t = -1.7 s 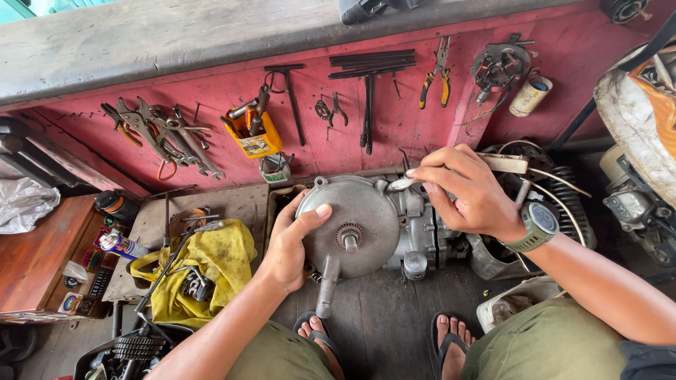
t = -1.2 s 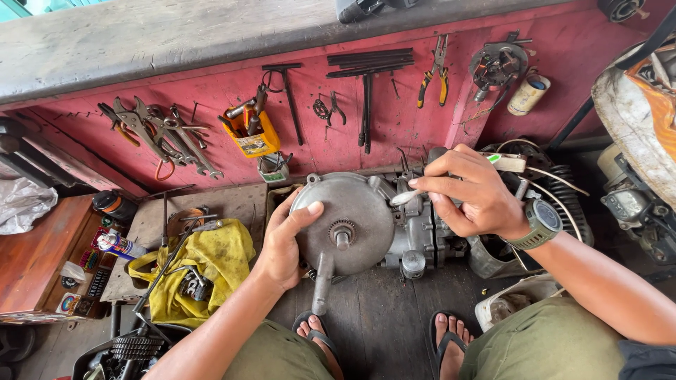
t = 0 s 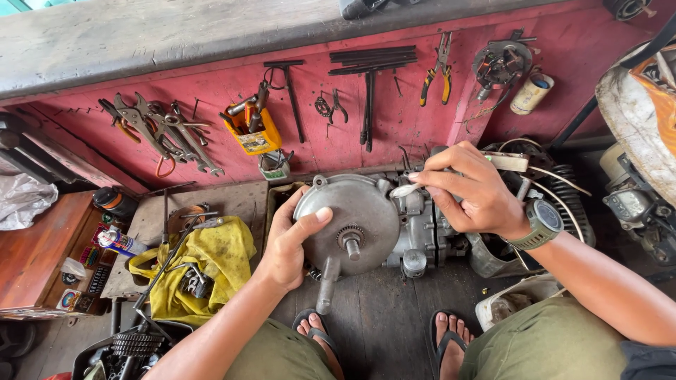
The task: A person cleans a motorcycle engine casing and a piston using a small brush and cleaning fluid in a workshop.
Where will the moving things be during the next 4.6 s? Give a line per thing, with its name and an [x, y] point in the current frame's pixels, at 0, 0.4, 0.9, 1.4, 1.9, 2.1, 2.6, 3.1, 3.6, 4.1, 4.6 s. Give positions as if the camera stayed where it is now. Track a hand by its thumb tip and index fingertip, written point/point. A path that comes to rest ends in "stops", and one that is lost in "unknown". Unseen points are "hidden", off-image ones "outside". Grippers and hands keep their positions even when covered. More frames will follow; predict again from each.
round grey metal engine casing with shaft: [349, 225] [348, 224] [345, 221] [349, 226] [350, 226] [349, 226] [351, 227] [346, 222] [348, 226] [340, 219] [338, 216]
left hand: [327, 212]/[323, 206] [326, 211]/[323, 205] [325, 207]/[322, 202] [329, 213]/[326, 208] [328, 212]/[327, 207] [328, 212]/[328, 207] [334, 215]/[332, 208] [327, 207]/[326, 202] [329, 212]/[326, 206] [320, 206]/[314, 200] [319, 200]/[312, 197]
right hand: [431, 180]/[415, 182] [431, 180]/[416, 179] [435, 191]/[422, 195] [434, 183]/[418, 184] [437, 186]/[421, 188] [436, 186]/[420, 189] [435, 182]/[420, 184] [435, 187]/[423, 182] [432, 185]/[425, 185] [433, 186]/[423, 187] [431, 193]/[423, 197]

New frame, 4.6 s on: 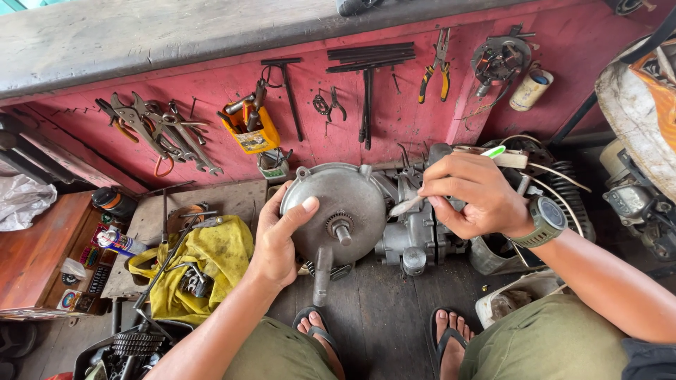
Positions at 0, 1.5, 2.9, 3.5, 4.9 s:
white and green toothbrush: [444, 184] [435, 189] [436, 178] [430, 178] [428, 176]
left hand: [317, 199]/[310, 196] [306, 190]/[312, 182] [317, 193]/[322, 188] [320, 194]/[320, 194] [324, 196]/[326, 194]
right hand: [430, 191]/[421, 195] [425, 198]/[412, 201] [429, 189]/[409, 187] stops

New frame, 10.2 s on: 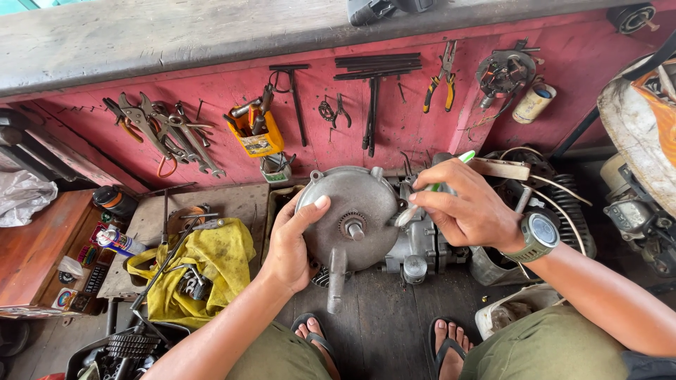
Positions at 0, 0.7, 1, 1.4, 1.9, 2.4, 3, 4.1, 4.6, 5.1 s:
round grey metal engine casing with shaft: [350, 218] [348, 219] [349, 218] [350, 219] [349, 218] [348, 219] [347, 215] [326, 231] [312, 266] [312, 268]
white and green toothbrush: [434, 188] [432, 191] [432, 191] [432, 189] [434, 186] [432, 189] [424, 194] [375, 217] [359, 240] [354, 239]
left hand: [328, 199]/[332, 196] [328, 198]/[333, 196] [327, 199]/[332, 195] [330, 200]/[334, 196] [328, 198]/[333, 194] [331, 198]/[336, 192] [324, 190]/[332, 184] [332, 201]/[327, 209] [282, 204]/[275, 190] [280, 205]/[283, 192]
right hand: [425, 202]/[408, 200] [424, 203]/[406, 204] [425, 201]/[407, 201] [426, 203]/[407, 202] [426, 201]/[409, 198] [424, 203]/[406, 203] [417, 207]/[400, 207] [360, 221]/[354, 213] [328, 254]/[325, 250] [325, 255]/[328, 255]

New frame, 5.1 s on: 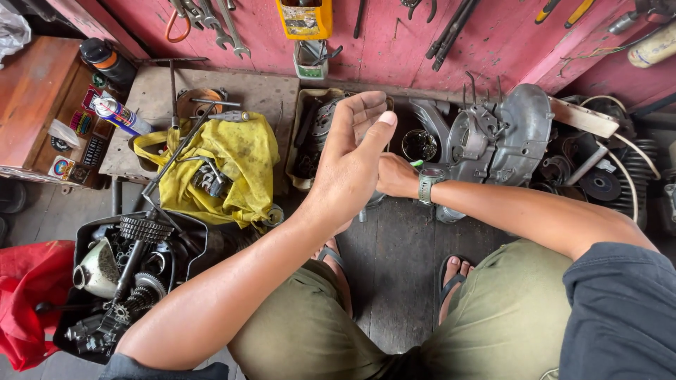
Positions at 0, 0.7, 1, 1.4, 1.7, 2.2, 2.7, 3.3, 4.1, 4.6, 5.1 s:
round grey metal engine casing with shaft: [369, 193] [372, 192] [380, 187] [397, 191] [410, 194] stops
white and green toothbrush: [404, 166] [407, 166] [416, 166] [491, 186] [487, 197] [552, 162] [615, 174] [652, 149] [624, 162] stops
silver metal piston: [448, 211] [448, 211] [448, 211] [448, 211] [452, 212] [489, 180] [541, 182] [516, 160] [497, 150] stops
left hand: [388, 116]/[380, 96] [392, 113]/[386, 96] [400, 113]/[396, 98] [462, 154]/[468, 173] [508, 154]/[502, 171] [475, 206]/[464, 163] [547, 215]/[554, 141] [535, 194]/[538, 144] [507, 140]/[521, 126] [508, 141]/[517, 125] [508, 136]/[514, 124]
right hand: [367, 177]/[370, 177] [367, 183]/[370, 175] [373, 183]/[373, 164] [446, 207]/[451, 184] [461, 226]/[452, 196] [504, 191]/[508, 156] [563, 214]/[559, 153] [640, 154]/[626, 123] [628, 166]/[607, 149] [635, 165]/[608, 155] [638, 166]/[610, 156]

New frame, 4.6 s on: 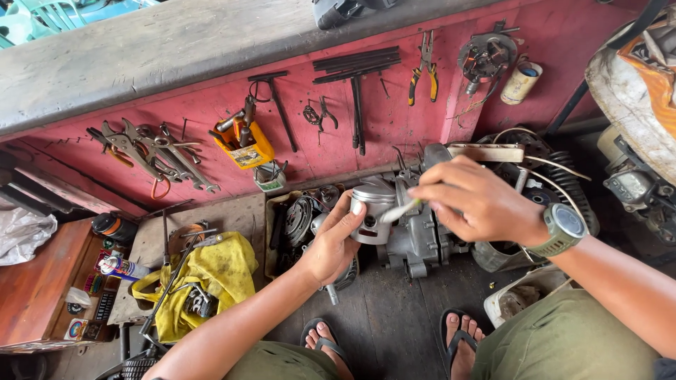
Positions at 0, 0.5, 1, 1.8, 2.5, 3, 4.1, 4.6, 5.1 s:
white and green toothbrush: [423, 198] [421, 202] [419, 209] [422, 208] [422, 214] [431, 200] [423, 198] [436, 181] [468, 221]
silver metal piston: [372, 214] [370, 215] [370, 218] [373, 230] [375, 233] [378, 232] [367, 223] [376, 225] [399, 280]
left hand: [360, 207]/[371, 192] [357, 204]/[369, 192] [362, 208]/[371, 188] [369, 220]/[381, 200] [372, 221]/[384, 203] [373, 216]/[388, 202] [370, 206]/[387, 189] [381, 203]/[398, 186] [389, 240]/[403, 213]
right hand: [431, 201]/[412, 199] [431, 201]/[412, 200] [427, 206]/[408, 207] [432, 206]/[414, 208] [431, 211]/[412, 213] [438, 198]/[421, 198] [432, 194]/[409, 191] [446, 176]/[426, 173] [477, 219]/[455, 211]

